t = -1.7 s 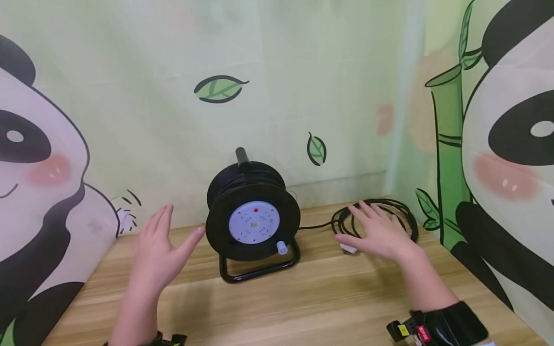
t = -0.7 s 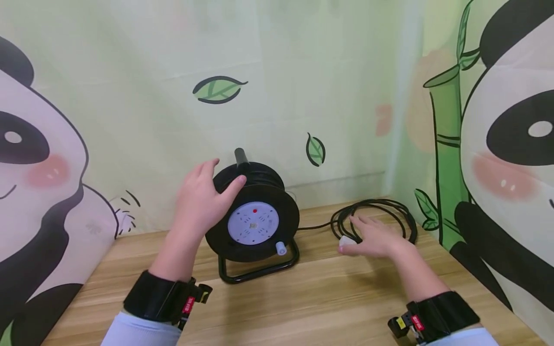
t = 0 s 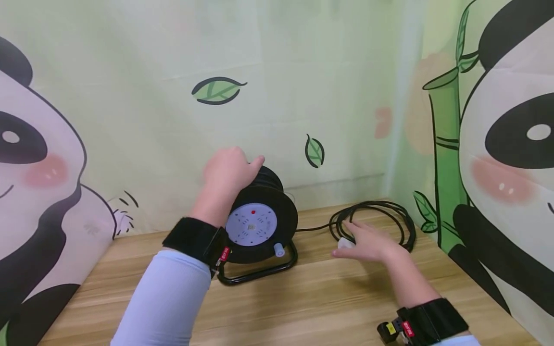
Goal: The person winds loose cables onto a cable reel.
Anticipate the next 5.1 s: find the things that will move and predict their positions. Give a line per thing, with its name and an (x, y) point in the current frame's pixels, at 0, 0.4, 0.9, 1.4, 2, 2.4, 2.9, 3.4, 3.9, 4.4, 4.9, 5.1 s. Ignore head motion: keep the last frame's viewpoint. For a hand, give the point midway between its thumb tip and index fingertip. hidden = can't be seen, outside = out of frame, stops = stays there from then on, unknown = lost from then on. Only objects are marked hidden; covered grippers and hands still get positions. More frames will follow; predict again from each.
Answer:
black cable reel: (253, 217) (254, 217) (256, 218) (255, 217) (240, 222) (220, 227) (197, 233) (181, 236) (171, 240) stops
black cable with white plug: (374, 217) (374, 217) (374, 217) (374, 217) (374, 217) (374, 217) (374, 217) (374, 217) (374, 217) (374, 217) (348, 228) (348, 228)
left hand: (251, 166) (254, 164) (251, 168) (251, 167) (234, 174) (213, 174) (194, 179) (175, 186) (161, 189) (166, 176) (175, 184) (173, 187)
right hand: (330, 230) (326, 233) (325, 233) (328, 232) (329, 232) (325, 233) (313, 236) (302, 237) (308, 235) (334, 245) (340, 252) (341, 251)

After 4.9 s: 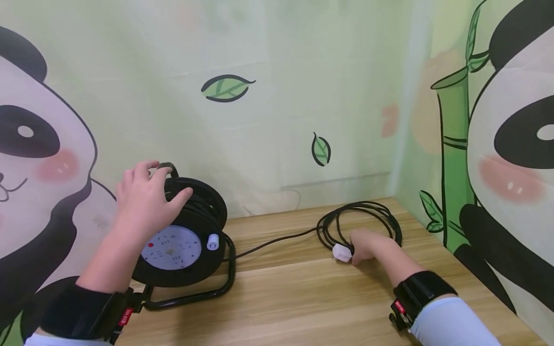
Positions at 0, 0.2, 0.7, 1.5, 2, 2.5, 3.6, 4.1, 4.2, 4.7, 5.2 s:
black cable with white plug: (358, 224) (358, 224) (358, 227) (373, 234) (376, 237) (377, 244) (375, 243) (376, 244) (376, 244) (377, 239) (383, 234)
left hand: (185, 180) (183, 182) (168, 171) (168, 175) (169, 172) (184, 189) (216, 239) (216, 240) (216, 239) stops
right hand: (345, 250) (347, 249) (350, 252) (372, 265) (370, 255) (315, 222) (240, 259) (242, 257) (243, 252) (278, 224) (304, 215)

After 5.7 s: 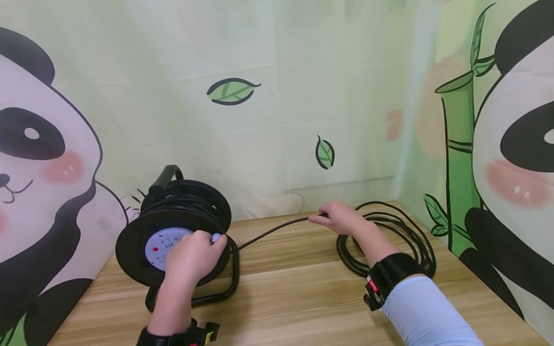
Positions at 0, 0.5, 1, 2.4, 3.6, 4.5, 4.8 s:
black cable with white plug: (390, 237) (388, 241) (384, 243) (380, 246) (377, 249) (381, 247) (383, 243)
left hand: (219, 240) (224, 251) (223, 265) (202, 283) (166, 286) stops
right hand: (311, 218) (300, 223) (288, 232) (262, 240) (235, 248) (272, 233) (290, 224)

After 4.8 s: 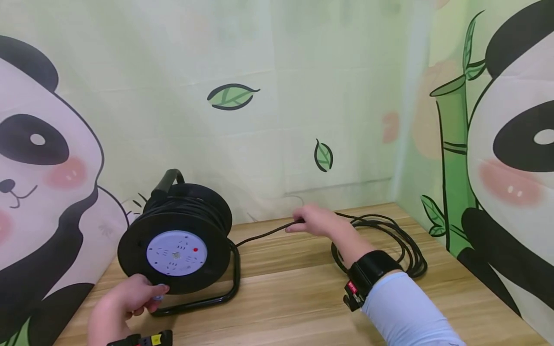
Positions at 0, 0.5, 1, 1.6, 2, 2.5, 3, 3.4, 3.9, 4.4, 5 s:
black cable with white plug: (382, 243) (370, 250) (373, 249) (372, 250) (370, 250) (368, 250) (365, 250) (384, 243) (381, 245) stops
left hand: (168, 289) (166, 288) (165, 287) (158, 285) (151, 280) (146, 274) (143, 263) (143, 250) (145, 239) (152, 231) (165, 227)
right hand: (290, 226) (330, 208) (340, 208) (336, 211) (331, 214) (324, 216) (315, 217) (304, 221) (292, 226) (280, 231) (265, 236)

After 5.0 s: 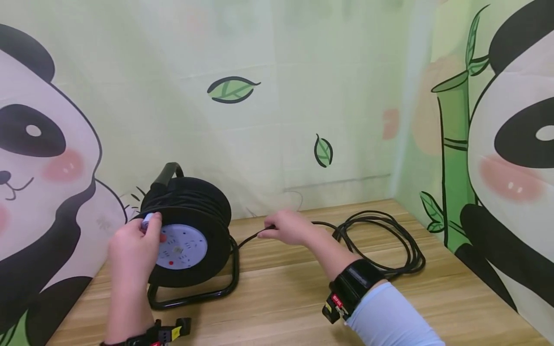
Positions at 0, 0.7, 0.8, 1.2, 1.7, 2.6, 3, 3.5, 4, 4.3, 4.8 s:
black cable with white plug: (377, 242) (375, 244) (375, 244) (374, 243) (375, 244) (377, 242) (380, 240) (383, 238) (363, 245) stops
left hand: (164, 221) (182, 218) (191, 216) (197, 216) (200, 216) (198, 218) (198, 219) (200, 220) (202, 222) stops
right hand: (265, 231) (249, 240) (247, 243) (240, 248) (241, 249) (267, 234) (288, 221) (304, 215) (309, 205) (319, 200) (324, 194)

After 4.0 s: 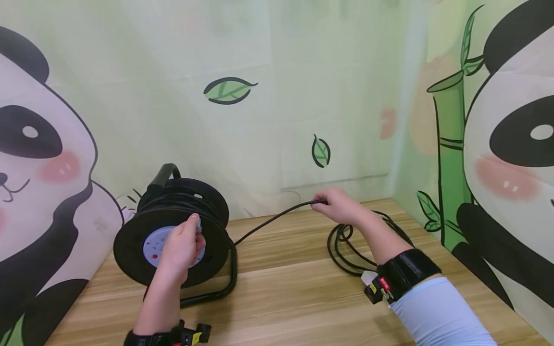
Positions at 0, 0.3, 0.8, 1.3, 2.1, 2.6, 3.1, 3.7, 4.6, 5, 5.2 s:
black cable with white plug: (360, 244) (362, 244) (363, 244) (364, 244) (361, 243) (384, 238) (381, 240) (377, 243) (365, 245) (358, 246) (357, 246)
left hand: (199, 223) (200, 223) (202, 223) (205, 223) (217, 228) (223, 242) (223, 256) (214, 271) (195, 282) (183, 285) (179, 285)
right hand: (306, 205) (316, 199) (321, 194) (320, 195) (309, 203) (296, 212) (284, 222) (269, 232) (250, 239) (242, 244) (241, 246)

